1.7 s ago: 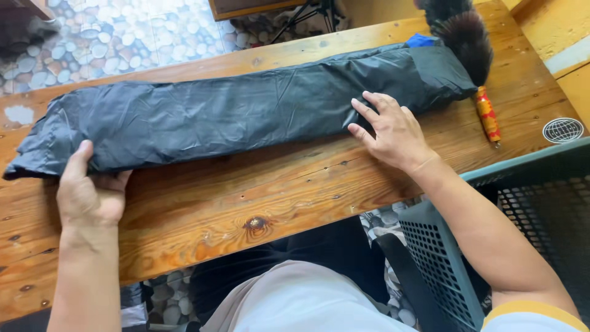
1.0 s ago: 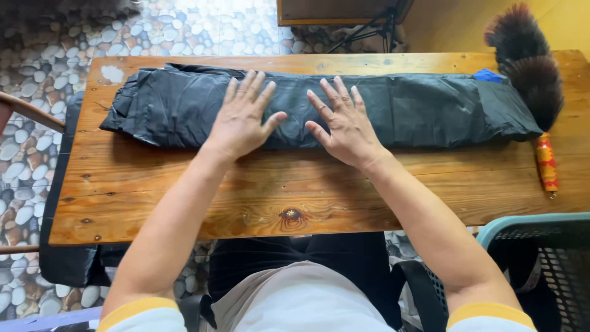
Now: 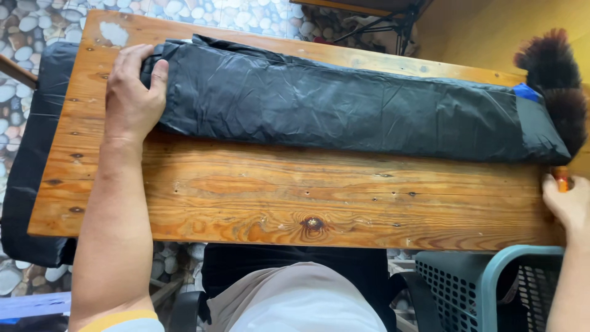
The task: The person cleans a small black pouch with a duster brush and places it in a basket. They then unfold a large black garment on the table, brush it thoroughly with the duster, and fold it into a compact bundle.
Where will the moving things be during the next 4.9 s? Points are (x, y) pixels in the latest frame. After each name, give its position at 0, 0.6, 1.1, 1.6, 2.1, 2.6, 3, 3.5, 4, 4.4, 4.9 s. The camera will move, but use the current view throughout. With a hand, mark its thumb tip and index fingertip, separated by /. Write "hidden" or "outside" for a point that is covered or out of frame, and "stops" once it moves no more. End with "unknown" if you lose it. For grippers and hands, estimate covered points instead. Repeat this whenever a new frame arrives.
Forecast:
feather duster with orange handle: (564, 113) (467, 151) (255, 159) (519, 171) (314, 178) (360, 177) (417, 175) (437, 162) (300, 179) (570, 188) (416, 177)
left hand: (164, 63)/(155, 49) (164, 59)/(152, 47) (147, 51)/(143, 40) (181, 79)/(154, 49) (169, 67)/(150, 48) (162, 67)/(146, 47) (169, 71)/(147, 47) (173, 74)/(137, 51) (180, 77)/(142, 59) (180, 81)/(148, 73) (180, 76)/(136, 52)
right hand: (555, 173)/(558, 186) (453, 192)/(446, 194) (282, 224)/(275, 223) (471, 211)/(458, 216) (354, 239)/(340, 228) (360, 236)/(353, 239) (380, 228)/(375, 238) (421, 210)/(413, 218) (346, 223)/(331, 212) (487, 194)/(480, 196) (403, 206)/(393, 202)

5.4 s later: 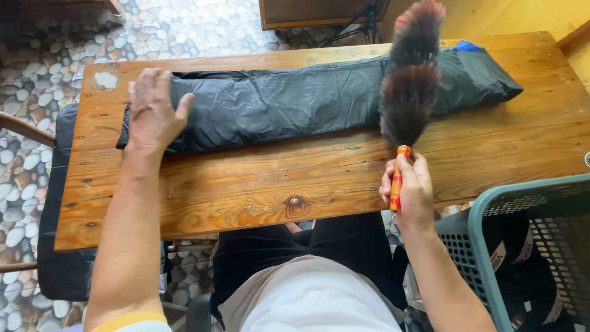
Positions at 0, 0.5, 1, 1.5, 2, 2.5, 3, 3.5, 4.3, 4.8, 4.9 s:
black rain garment: (313, 103) (313, 103) (313, 103) (313, 103) (310, 102) (320, 100) (332, 100) (327, 94) (330, 105) (302, 106) (294, 101)
feather duster with orange handle: (407, 103) (541, 52) (536, 77) (527, 71) stops
left hand: (191, 98)/(170, 76) (251, 93)/(234, 71) (253, 99)/(234, 76) (254, 101)/(233, 83) (244, 100)/(235, 83) (244, 99)/(242, 86) (269, 96)/(262, 72) (364, 149)/(357, 111) (259, 108)/(240, 94) (237, 85)/(232, 79) (237, 83)/(231, 76)
right hand: (405, 156)/(404, 150) (508, 93)/(510, 93) (530, 125)/(546, 127) (517, 96)/(542, 82) (490, 70)/(495, 83) (465, 71)/(471, 71) (462, 64)/(482, 59) (479, 54)/(502, 41) (469, 79)/(477, 75) (500, 105)/(532, 97) (496, 120)/(535, 109)

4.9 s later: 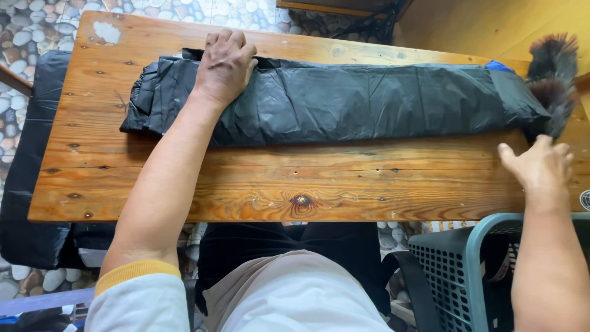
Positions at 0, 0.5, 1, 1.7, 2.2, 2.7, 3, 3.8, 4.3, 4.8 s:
black rain garment: (336, 103) (336, 103) (336, 103) (324, 89) (342, 87) (339, 126) (323, 131) (348, 130) stops
feather duster with orange handle: (555, 101) (578, 97) (404, 115) (588, 90) outside outside (540, 167) (365, 196) (356, 201) (296, 240)
left hand: (253, 62)/(249, 53) (285, 116)/(267, 79) (269, 105)/(256, 72) (308, 81)/(294, 60) (314, 69)/(312, 67) (309, 192)/(310, 195) (292, 222)/(297, 191) (260, 202)/(253, 175) (260, 199)/(253, 171) (194, 128)/(207, 107)
right hand: (505, 145)/(544, 141) (563, 145)/(572, 144) (423, 196)/(421, 166) (534, 162)/(523, 158) (545, 173)/(535, 165) (560, 229)/(563, 207) (498, 237)/(488, 218) (379, 268)/(375, 249) (381, 271)/(371, 257) (349, 287)/(339, 267)

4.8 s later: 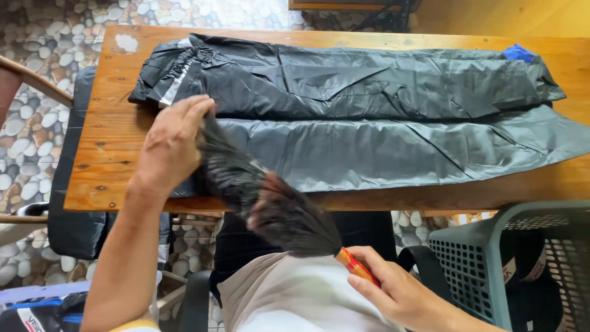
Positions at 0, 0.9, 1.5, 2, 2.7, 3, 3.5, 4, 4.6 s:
black rain garment: (350, 118) (336, 118) (321, 125) (340, 120) (340, 120) (340, 120) (340, 120) (341, 117) (335, 115)
feather duster with orange handle: (290, 219) (409, 140) (397, 137) (306, 170) (331, 166) (422, 146) (498, 143) (512, 142) (542, 138)
left hand: (202, 121)/(212, 101) (222, 84)/(219, 67) (242, 180)/(214, 140) (236, 177)/(209, 157) (224, 171)/(202, 156) (230, 163)/(209, 162) (281, 88)/(275, 67) (282, 77)/(284, 61) (281, 155)/(283, 154)
right hand: (355, 275)/(346, 256) (419, 221)/(413, 217) (410, 218)/(406, 206) (359, 248)/(353, 217) (360, 247)/(358, 221) (432, 219)/(424, 206) (472, 214)/(460, 201) (482, 211)/(469, 198) (494, 223)/(485, 206)

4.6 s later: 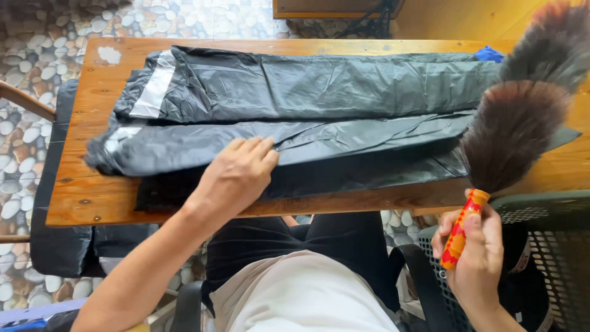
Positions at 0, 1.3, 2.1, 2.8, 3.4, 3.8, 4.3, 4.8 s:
black rain garment: (318, 120) (326, 123) (326, 123) (332, 120) (324, 115) (322, 121) (305, 120) (283, 124)
feather duster with orange handle: (512, 134) (375, 147) (388, 162) (414, 142) (437, 138) (519, 125) (486, 122) (321, 184)
left hand: (267, 161)/(269, 159) (262, 198)/(236, 170) (234, 127)/(227, 111) (239, 62)/(234, 52) (231, 43)/(228, 45) (230, 113)/(233, 111) (231, 183)/(236, 182) (237, 187)/(232, 181)
right hand: (474, 216)/(465, 201) (402, 222)/(397, 206) (384, 241)/(381, 221) (418, 215)/(410, 200) (432, 213)/(425, 197) (484, 216)/(482, 198) (484, 210)/(480, 192) (380, 259)/(368, 228)

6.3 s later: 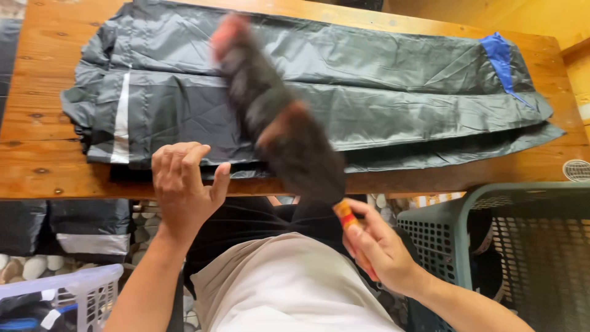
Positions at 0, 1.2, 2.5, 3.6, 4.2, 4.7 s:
feather duster with orange handle: (300, 152) (445, 132) (453, 107) (537, 89) (536, 78) (536, 78)
left hand: (225, 163)/(206, 150) (211, 169)/(190, 152) (215, 163)/(207, 149) (240, 88)/(223, 58) (213, 187)/(232, 140) (220, 191)/(208, 159)
right hand: (355, 227)/(341, 205) (426, 193)/(417, 191) (461, 173)/(453, 160) (536, 149)/(554, 139) (528, 150)/(588, 106) (538, 157)/(518, 132)

